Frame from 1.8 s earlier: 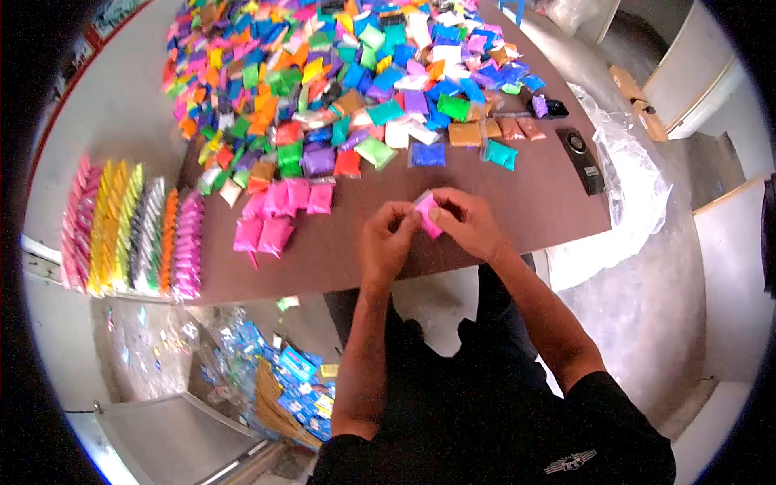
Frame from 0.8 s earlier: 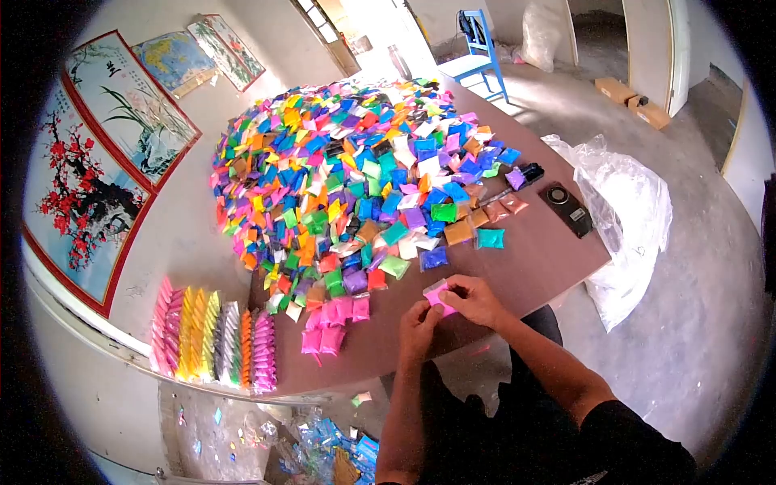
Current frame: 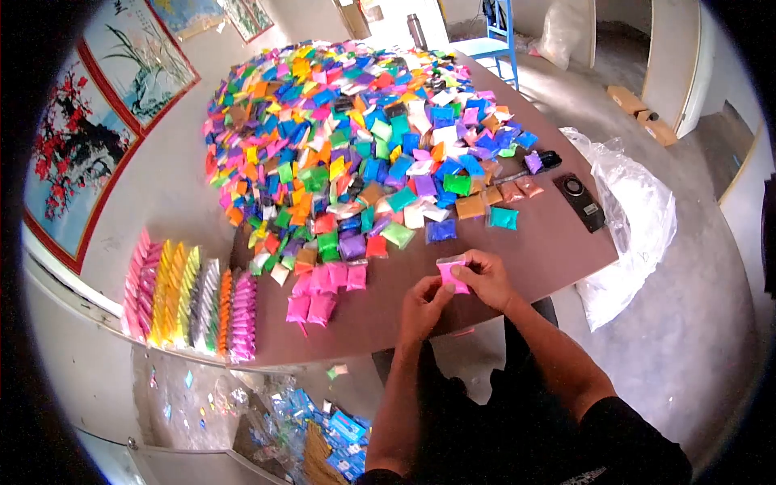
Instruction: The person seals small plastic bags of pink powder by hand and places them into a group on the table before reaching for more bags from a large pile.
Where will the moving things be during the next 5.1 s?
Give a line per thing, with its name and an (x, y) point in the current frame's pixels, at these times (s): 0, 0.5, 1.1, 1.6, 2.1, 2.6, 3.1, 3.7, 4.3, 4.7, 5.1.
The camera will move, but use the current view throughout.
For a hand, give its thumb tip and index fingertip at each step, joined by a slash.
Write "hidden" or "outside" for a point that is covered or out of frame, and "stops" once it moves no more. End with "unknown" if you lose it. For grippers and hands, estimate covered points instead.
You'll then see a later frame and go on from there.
small pink powder bag: (453, 275) (449, 284) (450, 288) (448, 288) (446, 294) (444, 306) (444, 306) (444, 306) (444, 306) (444, 306) (438, 303)
pink plastic knife tool: (304, 330) (304, 330) (304, 330) (304, 330) (304, 330) (304, 330) (304, 330) (304, 330) (287, 328) (281, 344) (277, 346)
left hand: (449, 285)/(448, 284) (441, 283)/(442, 280) (443, 280)/(444, 278) (440, 282)/(442, 279) (436, 278)/(437, 276) (446, 267)/(440, 257) (456, 266)/(446, 253) (375, 298)/(370, 295) (290, 335)/(288, 339) (285, 356)/(283, 353) (279, 366)/(279, 352)
right hand: (455, 270)/(454, 270) (452, 274)/(451, 276) (451, 274)/(450, 275) (450, 279)/(449, 277) (449, 277)/(447, 275) (485, 264)/(483, 258) (483, 264)/(480, 259) (481, 265)/(480, 263) (481, 265)/(481, 264) (480, 267)/(479, 265) (436, 331)/(432, 313)

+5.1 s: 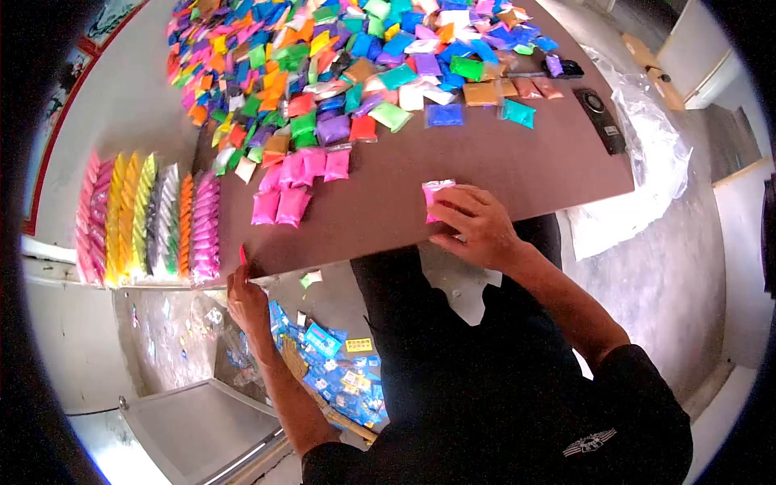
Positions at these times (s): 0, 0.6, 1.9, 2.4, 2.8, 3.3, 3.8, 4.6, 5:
pink plastic knife tool: (242, 258) (308, 257) (424, 186) (447, 176) (457, 181) (439, 189) (440, 200) (421, 200) (416, 198)
left hand: (245, 283)/(245, 265) (305, 280)/(304, 270) (417, 190)/(411, 190) (438, 179)/(432, 176) (449, 180)/(440, 180) (431, 194)/(426, 194) (432, 204)/(426, 207) (416, 209)/(412, 216) (414, 208)/(410, 212)
right hand: (438, 235)/(436, 210) (458, 227)/(451, 210) (458, 227)/(451, 204) (462, 225)/(453, 203) (464, 219)/(457, 207) (457, 219)/(457, 206) (456, 216)/(458, 204) (460, 211)/(457, 198) (456, 206)/(454, 195)

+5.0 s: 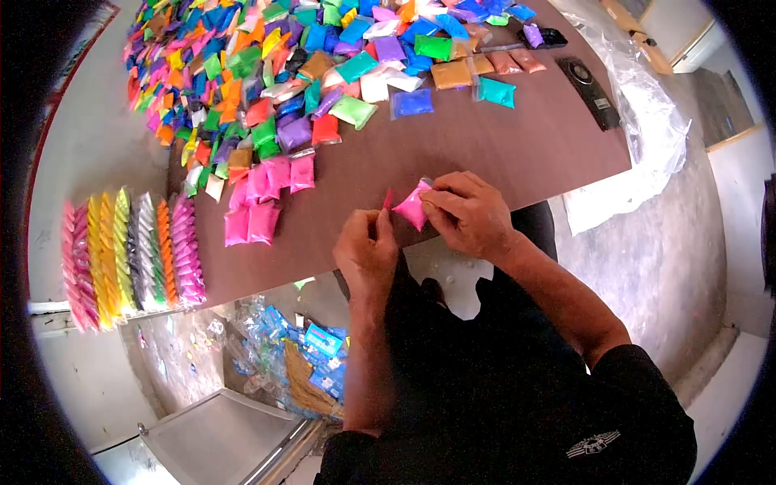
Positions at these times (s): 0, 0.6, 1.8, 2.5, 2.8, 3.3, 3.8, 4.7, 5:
pink plastic knife tool: (387, 202) (386, 205) (398, 209) (416, 230) (394, 221) (384, 218) (407, 228) (347, 216) (342, 219)
left hand: (385, 214)/(381, 220) (381, 221)/(378, 225) (398, 218)/(392, 224) (411, 229)/(405, 233) (395, 228)/(390, 232) (387, 232)/(383, 237) (409, 238)/(405, 244) (349, 228)/(345, 234) (346, 232)/(341, 237)
right hand: (431, 209)/(427, 197) (432, 206)/(430, 196) (423, 225)/(429, 199) (427, 236)/(435, 201) (432, 229)/(434, 204) (430, 229)/(432, 204) (431, 225)/(432, 203) (413, 249)/(406, 198) (416, 243)/(404, 201)

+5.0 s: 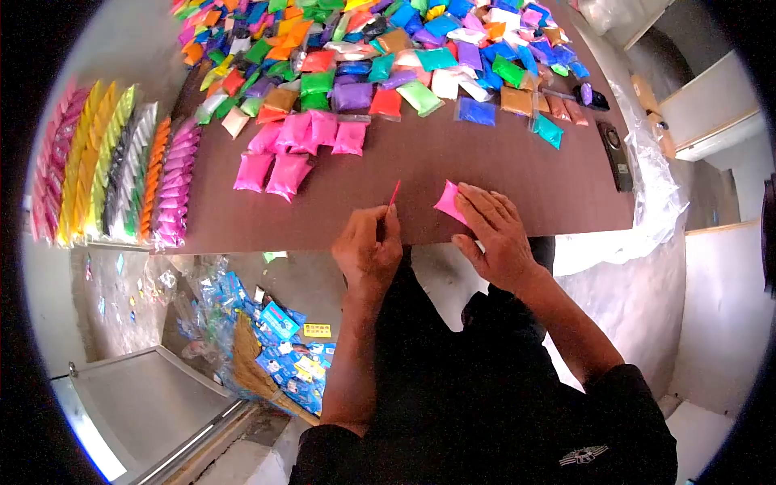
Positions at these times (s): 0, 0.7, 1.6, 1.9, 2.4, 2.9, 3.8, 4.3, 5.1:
small pink powder bag: (452, 201) (376, 195) (327, 180) stops
pink plastic knife tool: (393, 196) (380, 250) (369, 187) (434, 177) (429, 177) hidden hidden hidden (424, 178)
small pink powder bag: hidden hidden (535, 16) (535, 16) (535, 16) (537, 15) (556, 24) (503, 158) (476, 195)
left hand: (392, 211)/(386, 215) (378, 265)/(371, 267) (363, 205)/(359, 203) (425, 191)/(424, 189) (421, 188)/(422, 187) (416, 190)/(418, 186) (420, 189)/(419, 189) (418, 185)/(414, 183) (418, 189)/(412, 187)
right hand: (457, 241)/(461, 199) (400, 201)/(376, 190) (474, 187)/(472, 176) (529, 138)/(530, 127) (563, 73)/(563, 73) (539, 10)/(550, 11) (554, 24)/(560, 16) (497, 162)/(502, 147) (472, 232)/(485, 186)

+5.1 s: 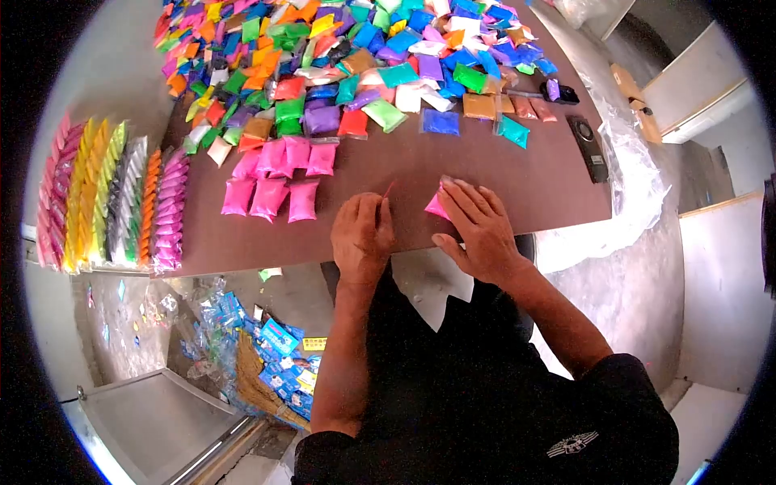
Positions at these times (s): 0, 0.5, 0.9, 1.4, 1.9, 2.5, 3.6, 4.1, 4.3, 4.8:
pink plastic knife tool: (388, 192) (387, 190) (387, 188) (385, 188) (386, 188) (385, 189) (376, 206) stops
small pink powder bag: (440, 202) (436, 200) (441, 200) (441, 198) (439, 204) (435, 204) (442, 215) (465, 220) (439, 283) (451, 302)
right hand: (438, 238)/(446, 193) (433, 234)/(442, 188) (437, 237)/(445, 188) (441, 234)/(448, 187) (442, 240)/(445, 195) (429, 237)/(437, 185) (445, 225)/(449, 198) (461, 239)/(468, 209) (446, 304)/(446, 282) (462, 304)/(448, 292)

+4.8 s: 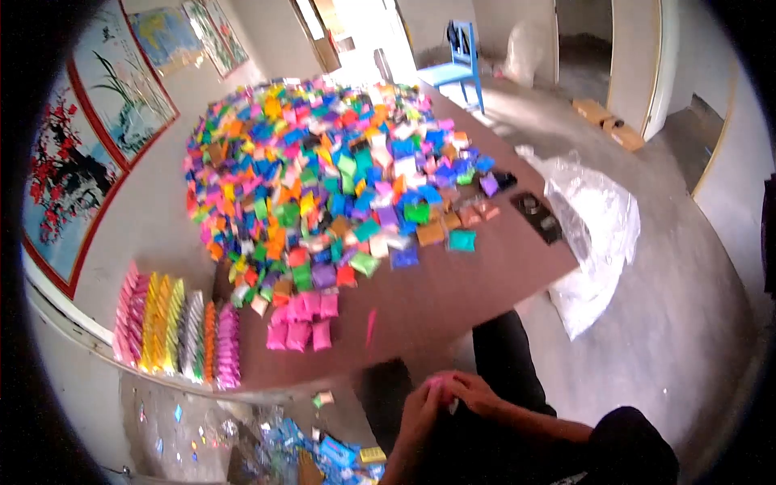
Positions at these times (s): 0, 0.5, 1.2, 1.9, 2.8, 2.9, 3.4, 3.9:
small pink powder bag: (441, 386) (454, 386) (452, 392) (450, 396) (449, 390) (448, 389) (449, 401) (452, 389)
left hand: (438, 383)/(447, 383) (456, 381)/(458, 385) (446, 387)/(448, 389) (441, 390)/(441, 393) (444, 385)/(445, 388) stops
right hand: (444, 384)/(437, 379) (461, 375)/(450, 381) (456, 383)/(450, 384) (449, 392)/(446, 394) (450, 390)/(449, 388) (449, 390)/(448, 388) (447, 398)/(450, 397) (455, 386)/(454, 388)

